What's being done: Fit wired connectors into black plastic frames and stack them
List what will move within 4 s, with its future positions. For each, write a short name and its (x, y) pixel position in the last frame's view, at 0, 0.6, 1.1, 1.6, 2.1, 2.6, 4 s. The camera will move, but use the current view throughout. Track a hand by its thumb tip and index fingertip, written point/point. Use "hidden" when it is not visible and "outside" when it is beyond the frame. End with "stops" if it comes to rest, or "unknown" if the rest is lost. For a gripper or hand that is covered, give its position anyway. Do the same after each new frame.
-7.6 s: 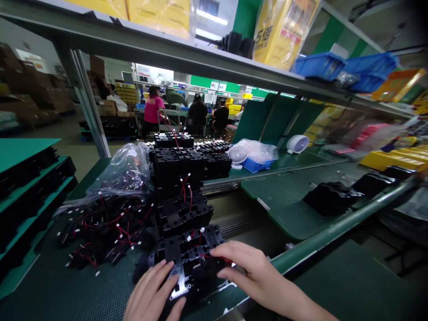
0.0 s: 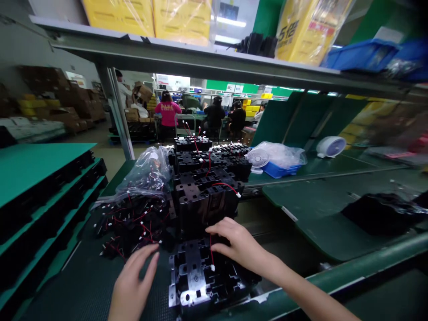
black plastic frame: (209, 275) (212, 273) (216, 265) (210, 274) (202, 273) (204, 272) (210, 272)
black connector with red wire: hidden (149, 233) (150, 276) (223, 252) (213, 258) stops
black connector with red wire: hidden hidden hidden hidden hidden (142, 254) (233, 267)
left hand: (157, 260)/(158, 247) (158, 231)/(153, 223) (145, 250)/(152, 249) (194, 304)/(196, 282) (184, 298)/(188, 274) (142, 256)/(140, 247) (197, 314)/(195, 285)
right hand: (211, 247)/(206, 234) (210, 230)/(214, 232) (194, 290)/(182, 264) (230, 252)/(225, 238) (221, 264)/(215, 253) (220, 268)/(214, 267) (247, 273)/(239, 253)

